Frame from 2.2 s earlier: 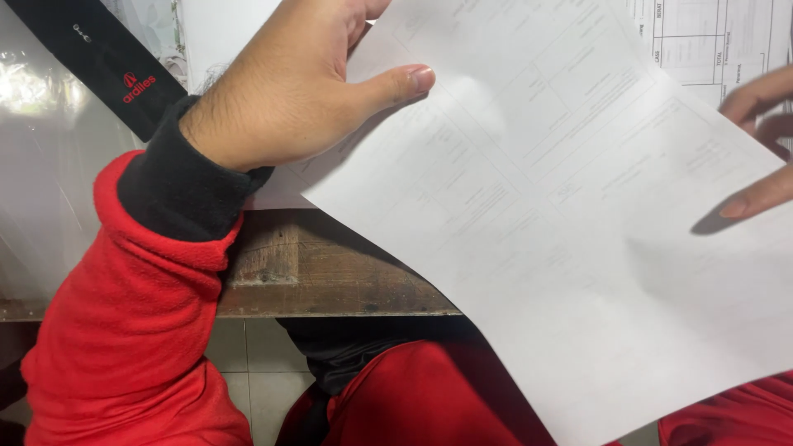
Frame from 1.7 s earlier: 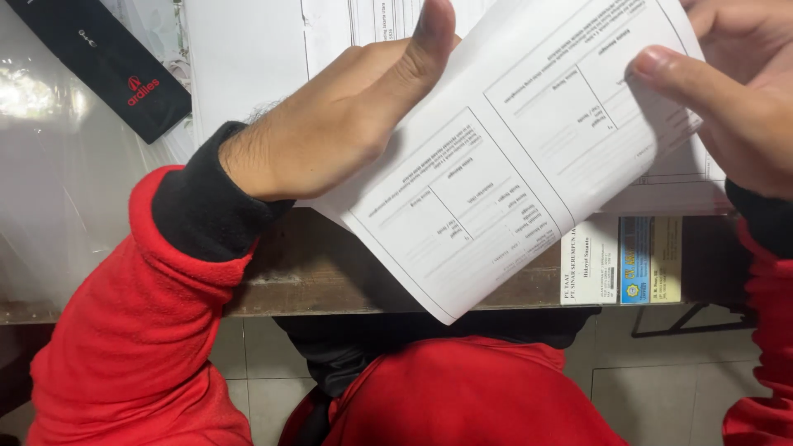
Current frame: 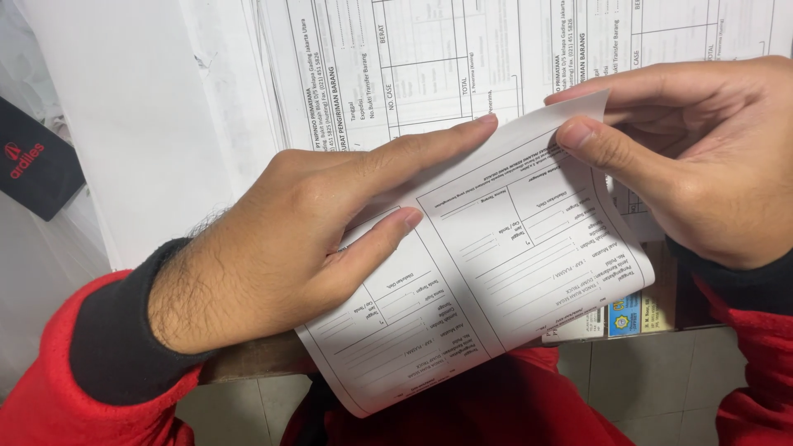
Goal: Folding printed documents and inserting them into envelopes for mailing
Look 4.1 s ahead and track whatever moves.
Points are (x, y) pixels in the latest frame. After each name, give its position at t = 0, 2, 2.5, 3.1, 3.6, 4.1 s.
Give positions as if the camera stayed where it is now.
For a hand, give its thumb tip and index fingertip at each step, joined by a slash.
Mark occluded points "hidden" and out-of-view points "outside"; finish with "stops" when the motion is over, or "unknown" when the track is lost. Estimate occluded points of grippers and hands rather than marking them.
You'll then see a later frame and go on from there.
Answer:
printed white form sheet: (483, 260) hidden (517, 132) (518, 139) (512, 136) (511, 150)

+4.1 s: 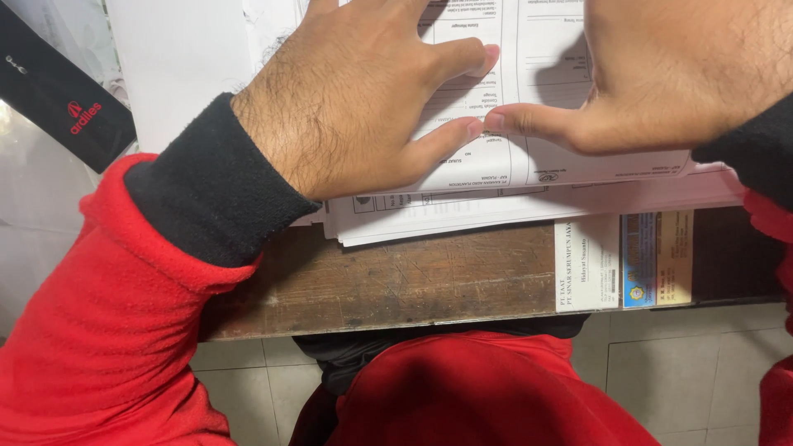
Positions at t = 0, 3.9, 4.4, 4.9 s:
printed white form sheet: (520, 89) (431, 121) (513, 107) (510, 105)
left hand: (485, 124)/(479, 59) (386, 210)/(435, 69) unknown
right hand: (480, 124)/(642, 89) (403, 197)/(414, 88) (550, 196)/(656, 158) (634, 198)/(719, 160)

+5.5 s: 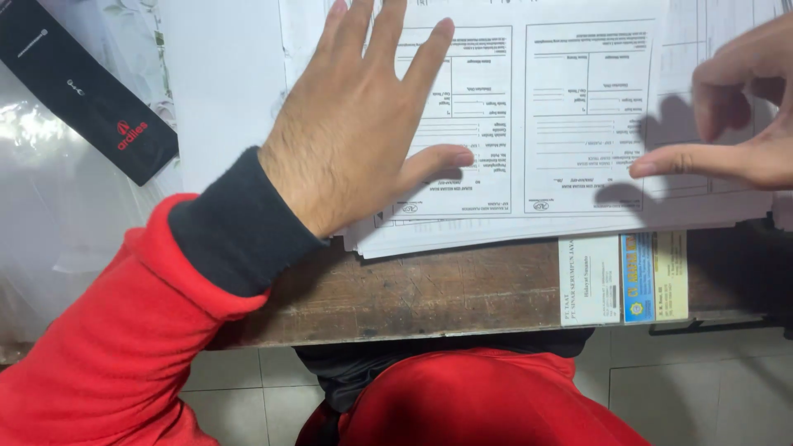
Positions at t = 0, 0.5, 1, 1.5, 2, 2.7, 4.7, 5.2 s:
printed white form sheet: (518, 111) (514, 89) (517, 77) (512, 80) (521, 79) (514, 94) (456, 93) (470, 97)
left hand: (476, 161)/(444, 19) (453, 115)/outside (431, 23)/outside (364, 6)/outside (460, 103)/outside (505, 137)/(510, 126) (472, 166)/(475, 151) (460, 146)/(464, 153)
right hand: (628, 175)/(722, 151) (586, 79)/(611, 11) (588, 83)/(611, 17) (620, 31)/outside (634, 94)/(639, 88) (571, 156)/(563, 113) unknown

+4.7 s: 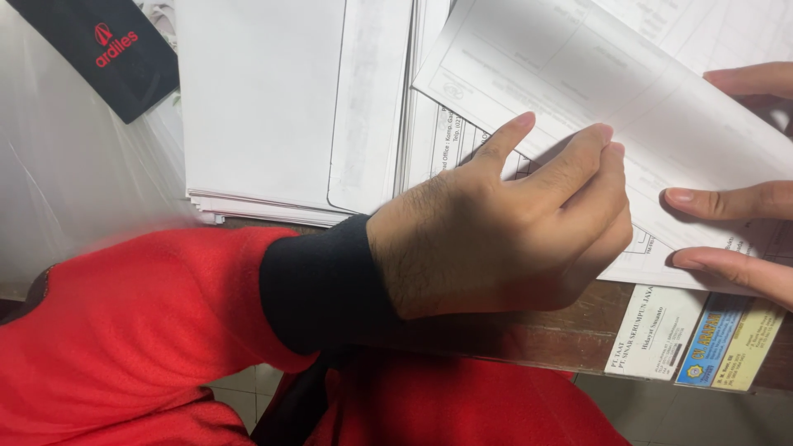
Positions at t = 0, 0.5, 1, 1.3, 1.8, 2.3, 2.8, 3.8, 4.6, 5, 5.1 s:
printed white form sheet: (601, 105) (602, 102) (612, 105) (625, 121) (644, 121) (632, 121) (624, 121) (612, 110) (634, 111) (620, 118) (618, 119)
left hand: (594, 222)/(597, 194) (590, 196)/(585, 198) (585, 193)/(578, 195) (600, 213)/(599, 193) (607, 218)/(611, 188) (595, 227)/(614, 185) (612, 223)/(604, 193) (586, 195)/(577, 178) (589, 186)/(575, 181) (583, 169)/(571, 153) (561, 148)/(559, 134)

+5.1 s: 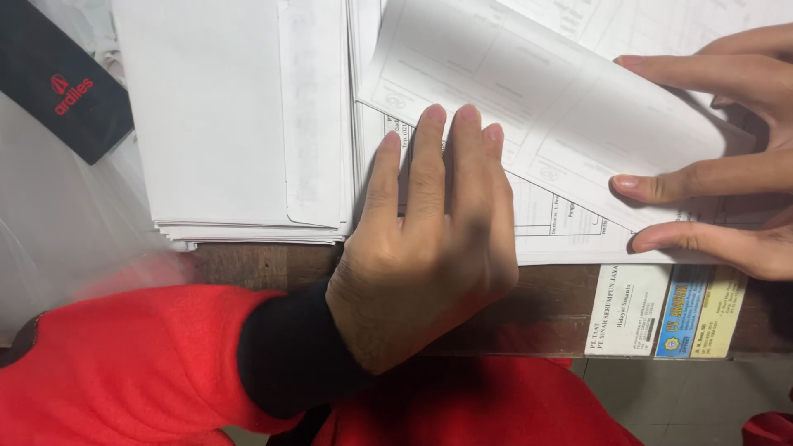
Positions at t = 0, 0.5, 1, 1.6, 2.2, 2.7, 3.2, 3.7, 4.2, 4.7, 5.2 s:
left hand: (497, 141)/(492, 128) (476, 155)/(487, 130) (480, 149)/(481, 140) (507, 154)/(495, 157) (506, 161)/(499, 150) (512, 125)/(485, 163) (479, 134)/(473, 178) (512, 130)/(492, 140) (513, 131)/(490, 126) (514, 201)/(514, 107) (534, 238)/(505, 103)
right hand: (633, 248)/(618, 190) (629, 250)/(617, 189) (632, 255)/(621, 191) (641, 257)/(567, 93) (637, 242)/(542, 108) (634, 240)/(539, 111) (634, 217)/(536, 123) (646, 230)/(551, 131) (632, 245)/(551, 98) (640, 254)/(543, 102) (630, 237)/(539, 120)

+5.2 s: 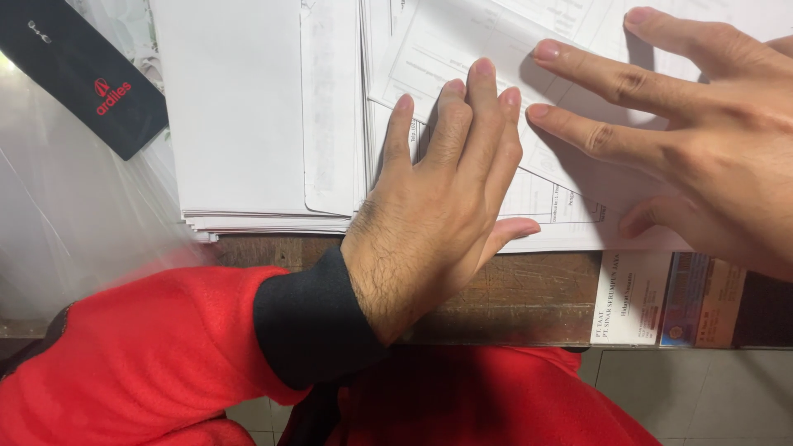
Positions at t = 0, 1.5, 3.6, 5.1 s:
printed white form sheet: (539, 97) (554, 99) stops
left hand: (541, 218)/(510, 87) (541, 214)/(524, 87) (538, 214)/(522, 89) (535, 199)/(519, 86)
right hand: (633, 218)/(542, 105) (660, 235)/(569, 123) (645, 201)/(581, 109) (652, 229)/(559, 90)

